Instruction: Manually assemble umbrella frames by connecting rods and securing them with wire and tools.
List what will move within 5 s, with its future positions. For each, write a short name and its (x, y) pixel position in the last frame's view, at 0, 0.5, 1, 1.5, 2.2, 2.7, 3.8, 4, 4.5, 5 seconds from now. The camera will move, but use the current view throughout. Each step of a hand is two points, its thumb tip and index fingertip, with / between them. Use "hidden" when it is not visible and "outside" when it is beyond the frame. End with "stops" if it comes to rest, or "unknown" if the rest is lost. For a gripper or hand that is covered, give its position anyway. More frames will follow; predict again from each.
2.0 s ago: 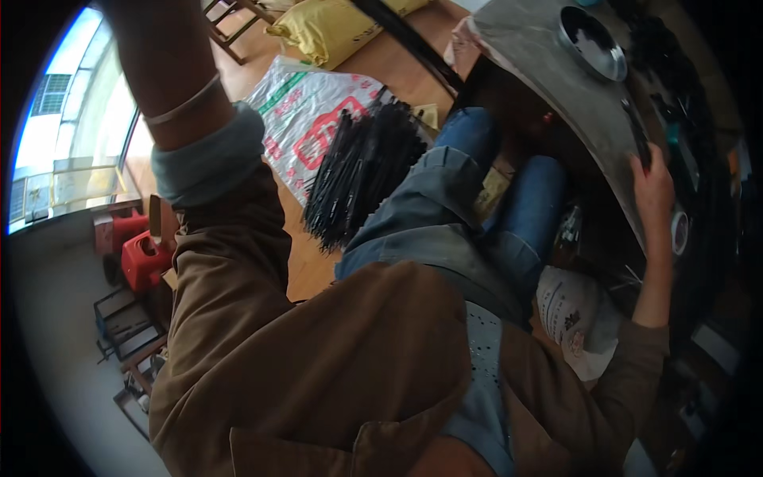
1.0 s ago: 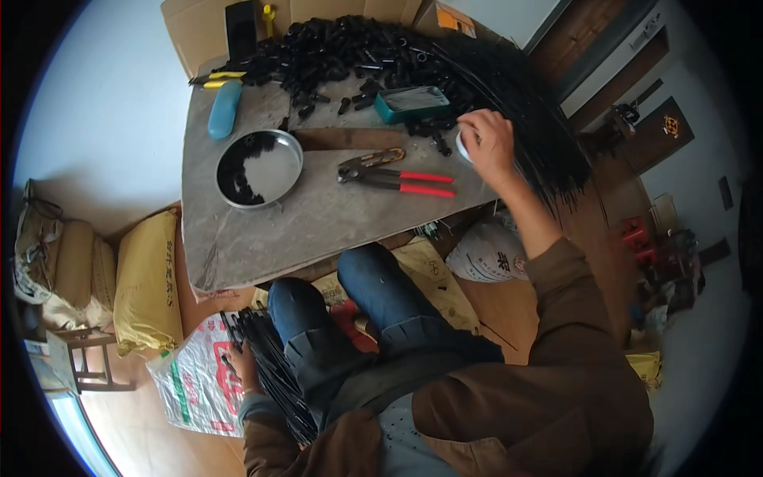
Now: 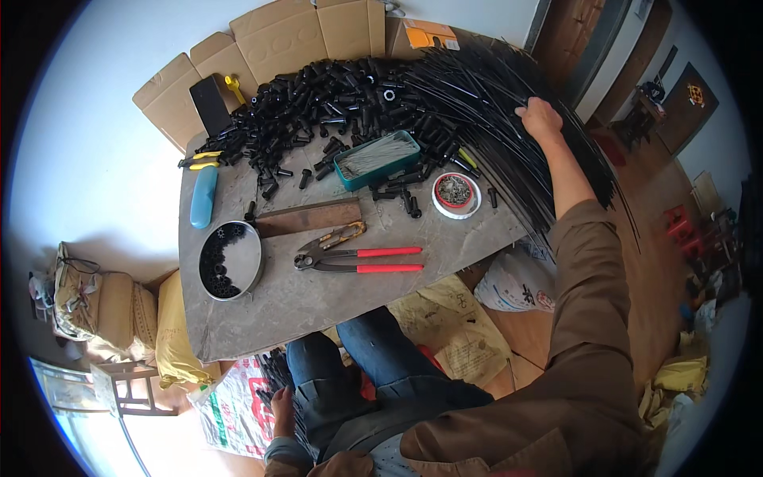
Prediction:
bundle of black umbrella ribs: (525, 105) (519, 47) (227, 102) (96, 206) (61, 128) (161, 183) (255, 158) (259, 162) (254, 168) (254, 197)
left hand: (287, 387)/(289, 389) (288, 388)/(292, 387) (324, 357)/(377, 293) unknown
right hand: (519, 110)/(528, 110) (507, 52)/(521, 67) (306, 103)/(310, 58) (242, 293)/(257, 292) (93, 197)/(124, 214) (238, 282)/(243, 285) (357, 203)/(340, 212) (445, 113)/(431, 119) (437, 111)/(437, 100) (295, 203)/(267, 169)

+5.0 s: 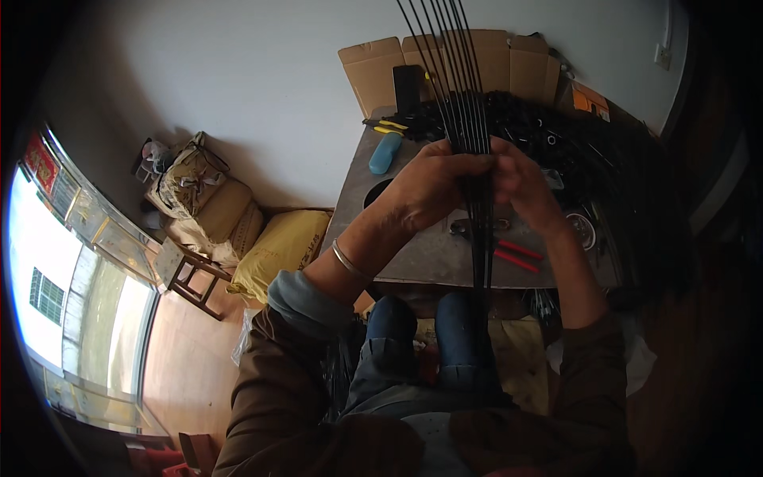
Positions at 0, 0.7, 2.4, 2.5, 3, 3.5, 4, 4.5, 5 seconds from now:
bundle of black umbrella ribs: (473, 155) (459, 161) (442, 167) (442, 170) (456, 185) (451, 235) (461, 230) (448, 233) (442, 245)
left hand: (480, 156)/(499, 151) (464, 143)/(480, 141) (455, 164)/(473, 157) (450, 163)/(470, 156) (462, 156)/(489, 158) (448, 278)/(461, 276) (459, 268)/(472, 267) (439, 222)/(434, 195) (458, 203)/(471, 193)
right hand: (495, 171)/(481, 145) (479, 204)/(482, 203) (597, 142)/(602, 140) (601, 145)/(606, 142) (459, 199)/(447, 167) (484, 225)/(477, 194) (503, 210)/(504, 187) (441, 219)/(429, 218) (440, 234)/(429, 238)

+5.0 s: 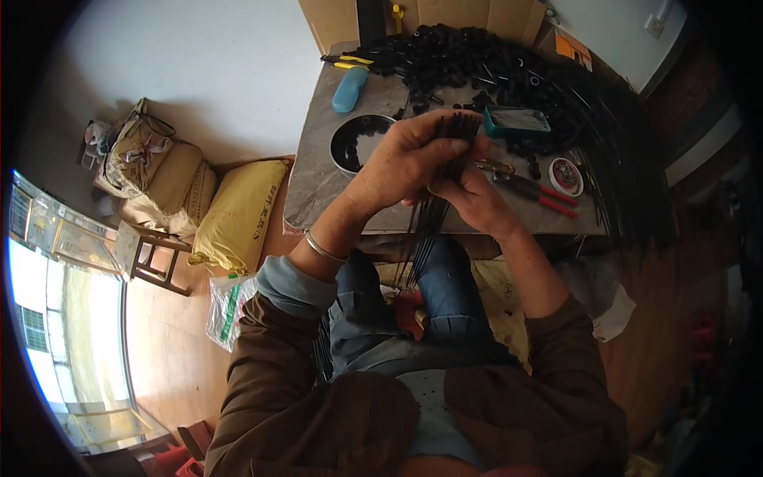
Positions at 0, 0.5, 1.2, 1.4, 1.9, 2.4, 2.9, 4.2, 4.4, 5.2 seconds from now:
bundle of black umbrella ribs: (438, 191) (440, 195) (445, 198) (445, 198) (455, 189) (449, 200) (454, 199) (456, 197) stops
thin metal wire: hidden hidden hidden hidden hidden hidden hidden (532, 84) (505, 136) (506, 135)
left hand: (460, 142)/(472, 131) (456, 135)/(466, 123) (473, 135)/(483, 113) (471, 137)/(478, 104) (468, 121)/(466, 83) (483, 130)/(490, 120) (492, 139)/(502, 139) unknown
right hand: (433, 177)/(419, 182) (430, 177)/(418, 176) (438, 178)/(435, 175) (438, 176)/(441, 172) (446, 172)/(446, 164) (442, 180)/(437, 164) (512, 136)/(502, 116) (537, 87)/(535, 86) (527, 132)/(524, 125) (519, 138)/(516, 128)

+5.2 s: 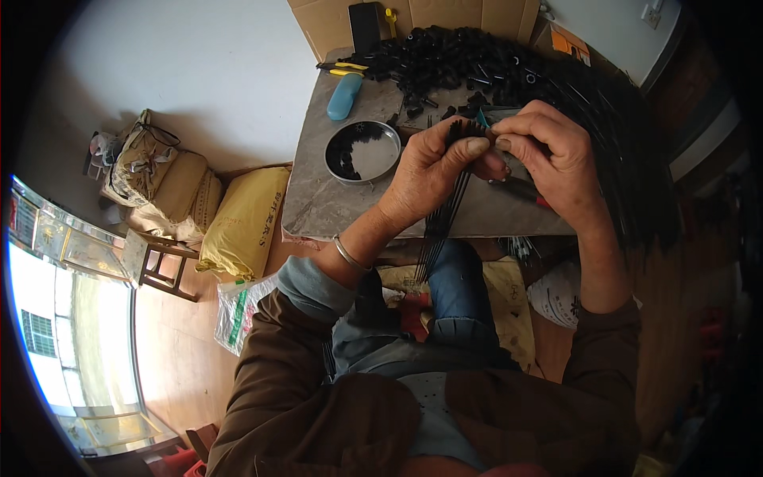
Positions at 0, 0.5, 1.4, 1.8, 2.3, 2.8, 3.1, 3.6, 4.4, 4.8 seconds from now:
thin metal wire: (491, 137) (488, 137) (484, 141) (471, 144) (464, 148) (459, 147) (459, 145) (451, 145) (445, 144) (444, 143)
left hand: (481, 142)/(495, 143) (481, 144)/(493, 147) (496, 157)/(504, 154) (489, 178)/(486, 154) (472, 189)/(464, 163) (469, 200)/(461, 161) (468, 198)/(455, 159) (471, 191)/(451, 164) (473, 201)/(470, 178) (476, 201)/(467, 181)
right hand: (505, 139)/(501, 129) (502, 138)/(501, 128) (497, 138)/(501, 133) (481, 142)/(490, 134) (467, 151)/(484, 140) (467, 149)/(493, 140) (465, 147)/(486, 135) (461, 149)/(470, 131) (459, 146)/(457, 130) (455, 148)/(454, 129)

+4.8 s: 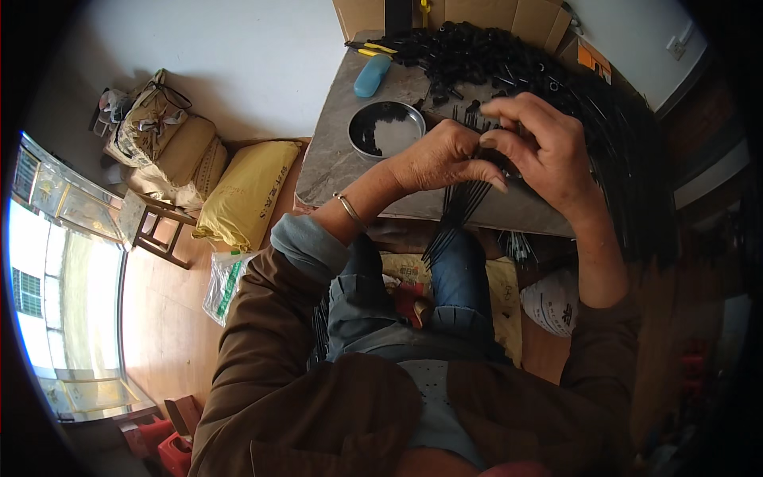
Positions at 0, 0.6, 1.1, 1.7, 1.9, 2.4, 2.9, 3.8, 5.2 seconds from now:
bundle of black umbrella ribs: (464, 193) (478, 181) (468, 185) (468, 211) (466, 213) (462, 217) (461, 217) hidden (461, 216)
thin metal wire: (482, 126) (520, 98) (512, 130) (567, 170) (571, 168) (583, 164) (584, 155) hidden (559, 141)
thin metal wire: hidden hidden hidden hidden (484, 110) (481, 124) (479, 123) (475, 118) (480, 128)
left hand: (499, 188)/(491, 169) (467, 238)/(477, 175) (460, 234)/(465, 169) (463, 238)/(468, 175) unknown
right hand: (492, 133)/(494, 115) (527, 59)/(520, 66) (477, 117)/(476, 115) (543, 107)/(545, 105) (498, 108)/(496, 103) (495, 126)/(489, 122) (493, 126)/(488, 121) (486, 118)/(485, 114) (490, 124)/(490, 121)

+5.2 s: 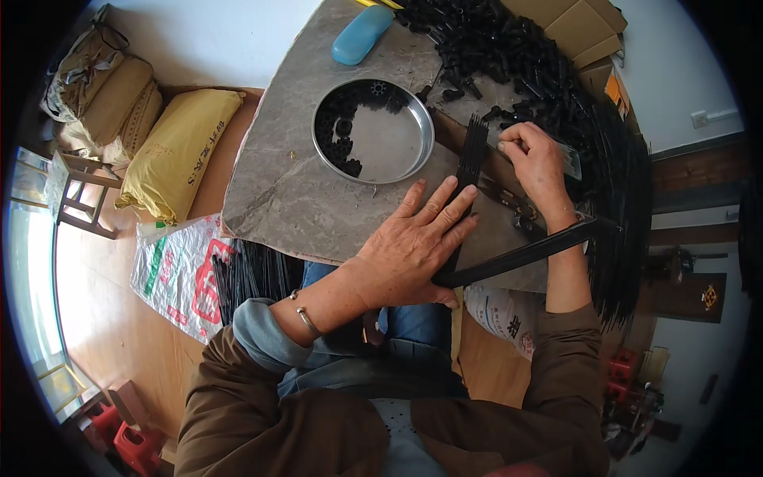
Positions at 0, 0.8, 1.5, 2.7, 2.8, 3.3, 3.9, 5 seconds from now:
bundle of black umbrella ribs: (453, 272) (455, 271) hidden (448, 291) stops
thin metal wire: (603, 223) (610, 206) hidden (597, 262) (597, 261) (598, 258) stops
right hand: (508, 145)/(509, 141) (503, 138)/(501, 132) (538, 123)/(535, 119) (503, 142)/(497, 137) (502, 142)/(496, 137) (498, 138)/(496, 134) (504, 141)/(502, 134) (502, 139)/(502, 131)

